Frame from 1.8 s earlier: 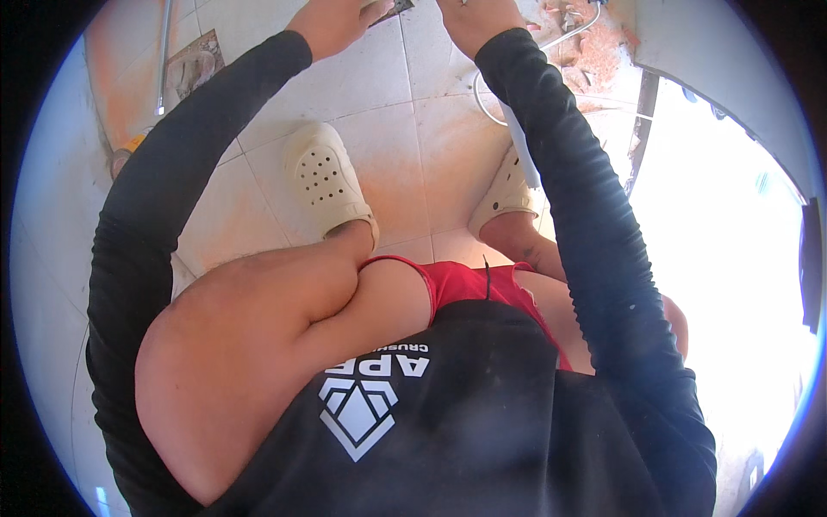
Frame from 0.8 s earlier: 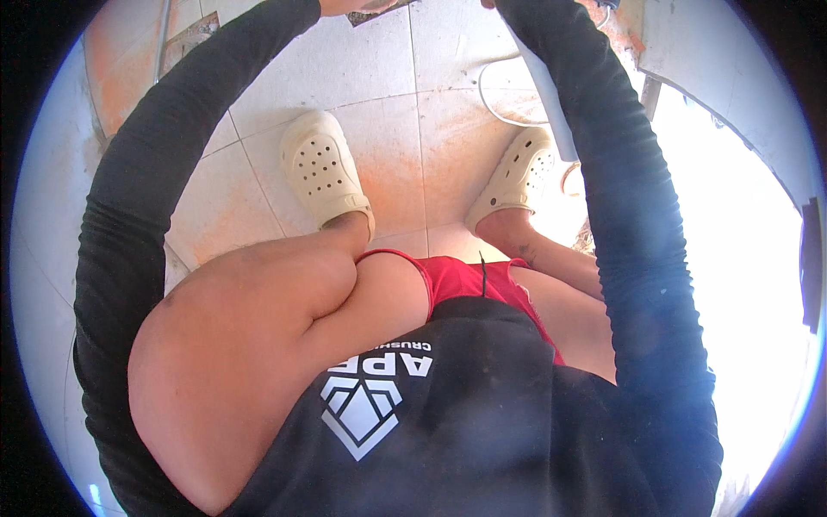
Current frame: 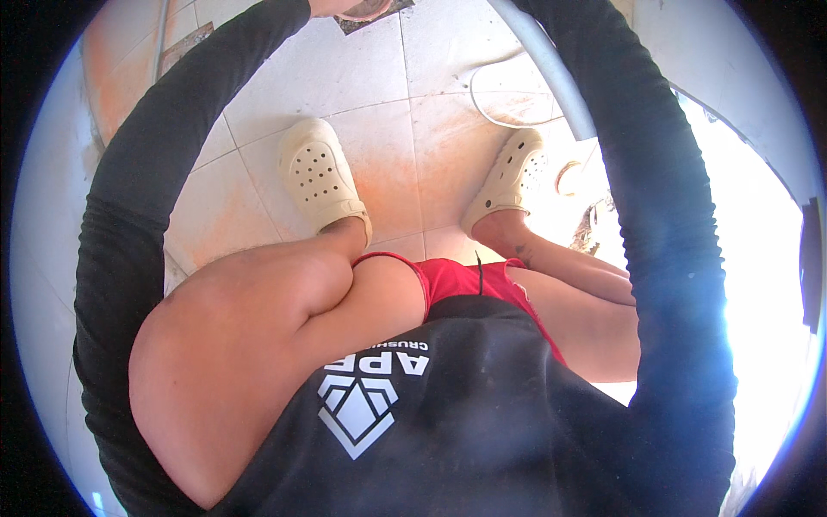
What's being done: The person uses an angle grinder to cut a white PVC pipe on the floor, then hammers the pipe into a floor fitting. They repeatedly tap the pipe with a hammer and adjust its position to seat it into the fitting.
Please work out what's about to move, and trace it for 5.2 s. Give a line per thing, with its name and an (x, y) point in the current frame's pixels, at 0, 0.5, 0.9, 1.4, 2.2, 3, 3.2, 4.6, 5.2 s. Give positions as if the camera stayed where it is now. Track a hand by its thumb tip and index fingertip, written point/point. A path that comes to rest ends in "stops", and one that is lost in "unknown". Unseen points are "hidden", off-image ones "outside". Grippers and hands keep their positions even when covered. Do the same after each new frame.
ball-peen hammer with white handle: (543, 54) (528, 54) (529, 83) (524, 99) (506, 94) (521, 93) (510, 73) (498, 97) (487, 105)
right hand: outside outside outside outside/(482, 6) outside/(473, 4) outside outside outside/(459, 5) outside/(454, 12)

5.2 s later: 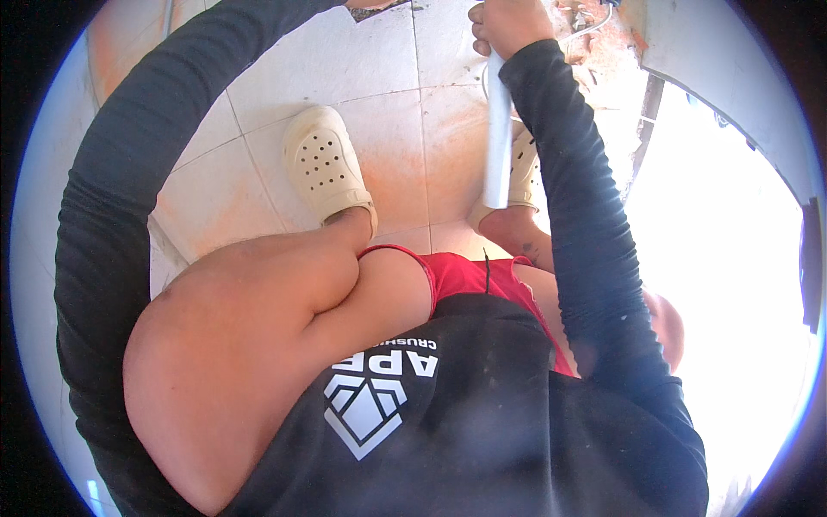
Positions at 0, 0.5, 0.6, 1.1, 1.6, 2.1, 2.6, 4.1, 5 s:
ball-peen hammer with white handle: (499, 97) (514, 99) (515, 100) (494, 101) (496, 99) (518, 110) (510, 107) (503, 107) (510, 89)
right hand: outside/(467, 3) outside/(481, 12) outside/(481, 15) outside/(472, 8) outside/(474, 8) (505, 1)/(491, 31) outside/(481, 24) (496, 1)/(480, 31) outside/(499, 21)

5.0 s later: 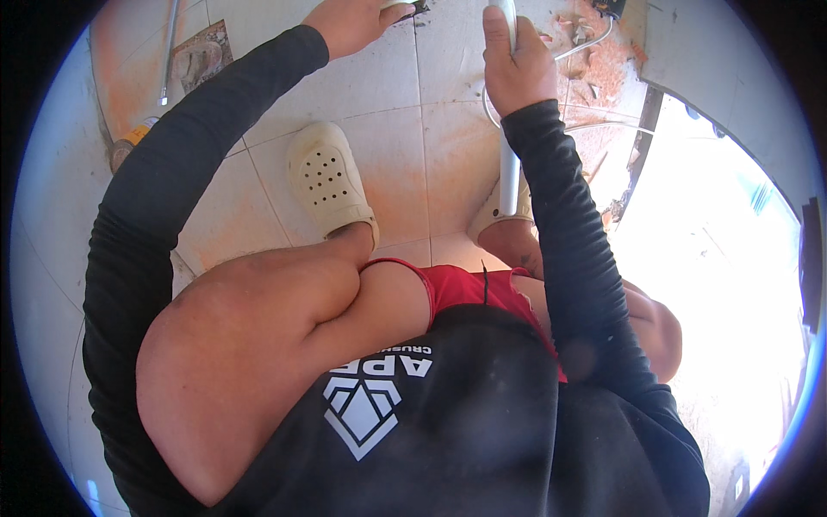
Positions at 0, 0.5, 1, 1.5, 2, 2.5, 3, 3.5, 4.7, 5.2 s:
ball-peen hammer with white handle: (509, 110) (508, 113) (504, 116) (511, 115) (522, 97) (441, 122) (432, 161) stops
small pick with white pipe handle: (390, 5) (397, 7) (396, 5) (384, 1) (340, 51) (302, 106) (230, 167) hidden (404, 37) (475, 6)
left hand: (409, 6)/outside (404, 11)/outside (404, 8)/outside (403, 1)/outside (402, 0)/outside (303, 106)/(293, 109) (255, 125)/(246, 119) (352, 268)/(380, 220) (519, 407)/(541, 357) (286, 114)/(278, 62)
right hand: (486, 16)/(500, 39) outside/(483, 18) outside/(475, 13) outside/(485, 13) outside (423, 123)/(444, 114) (317, 35)/(343, 32) (322, 10)/(330, 8) (386, 33)/(398, 11) (455, 4)/outside

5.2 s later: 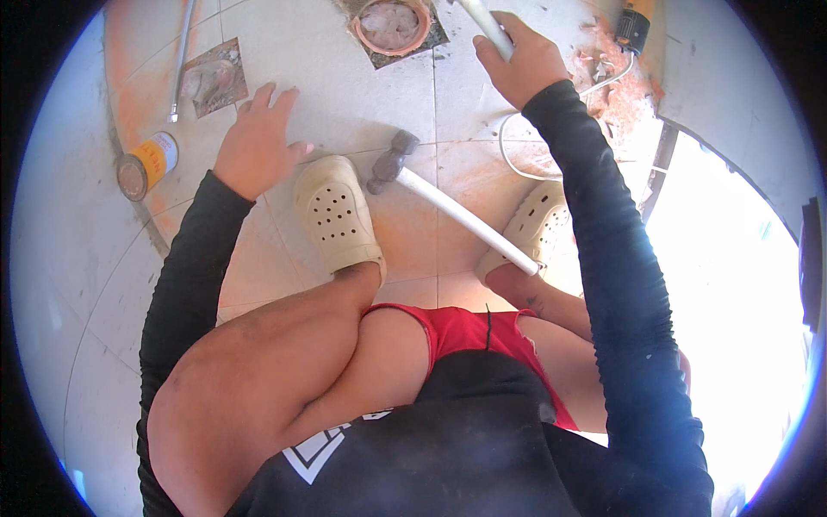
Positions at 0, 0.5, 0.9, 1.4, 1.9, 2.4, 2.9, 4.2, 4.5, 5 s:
small pick with white pipe handle: (498, 39) (490, 43) (467, 59) (463, 44) (472, 49) (451, 78) (460, 79) (410, 75) (406, 85) (421, 74)
left hand: (298, 142)/(292, 87) (309, 123)/(305, 53) (310, 122)/(306, 53) (309, 124)/(304, 54) (312, 125)/(306, 55) (313, 124)/(305, 56) (310, 121)/(306, 54) (292, 106)/(312, 59) stops
right hand: (477, 36)/(491, 18) (477, 33)/(478, 7) (456, 47)/(460, 20) (452, 33)/(459, 6) (456, 45)/(464, 16) (442, 68)/(453, 39) (453, 73)/(468, 38) (405, 70)/(410, 33) (394, 81)/(393, 50) (407, 73)/(401, 39)

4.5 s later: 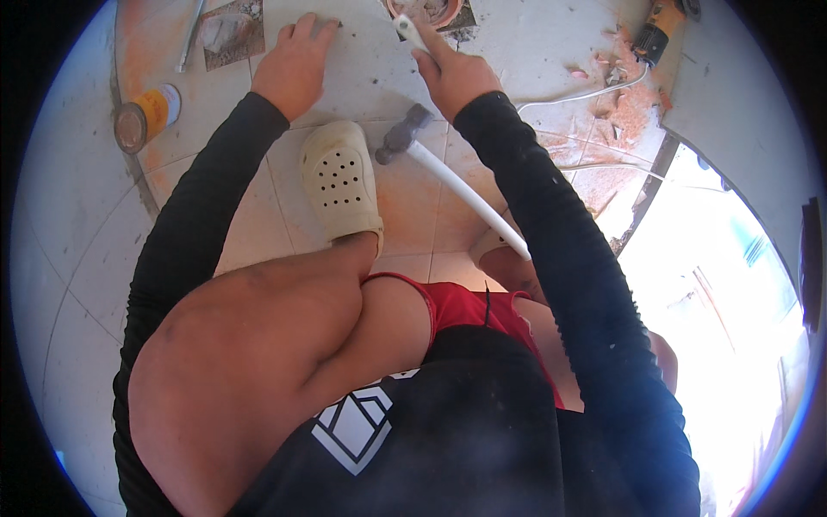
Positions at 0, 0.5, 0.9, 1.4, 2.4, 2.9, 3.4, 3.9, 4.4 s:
small pick with white pipe handle: (433, 58) (449, 51) (440, 45) (451, 55) (504, 40) (487, 71) (570, 99) stops
left hand: (309, 66)/(336, 18) (306, 65)/(333, 20) (307, 65)/(333, 19) (304, 60)/(332, 18) (371, 67)/(383, 36) (393, 91)/(432, 66) (400, 130)/(414, 115) (398, 123)/(407, 107) (384, 89)/(384, 73)
right hand: (416, 54)/(418, 25) (430, 48)/(428, 16) (425, 47)/(420, 11) (438, 62)/(438, 28) (486, 34)/(498, 8) (471, 63)/(484, 35) (411, 59)/(407, 33) (469, 52)/(467, 31) (471, 39)/(470, 20)

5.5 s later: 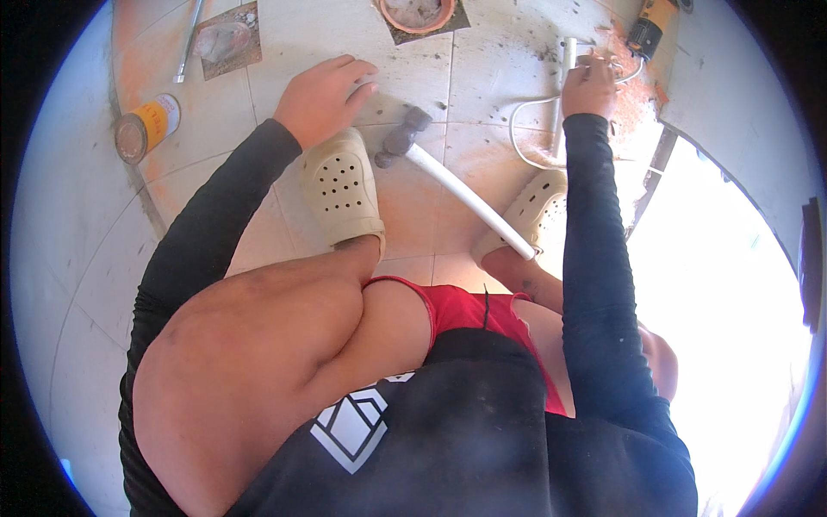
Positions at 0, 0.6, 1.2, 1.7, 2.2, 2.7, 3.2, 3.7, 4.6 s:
small pick with white pipe handle: (565, 93) (526, 55) (497, 29) (519, 18) (540, 10) (559, 3) (556, 28) (563, 55) (563, 55)
left hand: (367, 86)/(368, 75) (380, 89)/(379, 76) (376, 91)/(376, 77) (394, 80)/(391, 66) (398, 81)/(396, 66) (379, 63)/(372, 57) outside outside (305, 47)/(303, 38)
right hand: (570, 62)/(578, 57) (503, 13)/outside (478, 15)/outside outside outside outside (528, 43)/(543, 35) (518, 56)/(531, 51) (423, 21)/(431, 11)

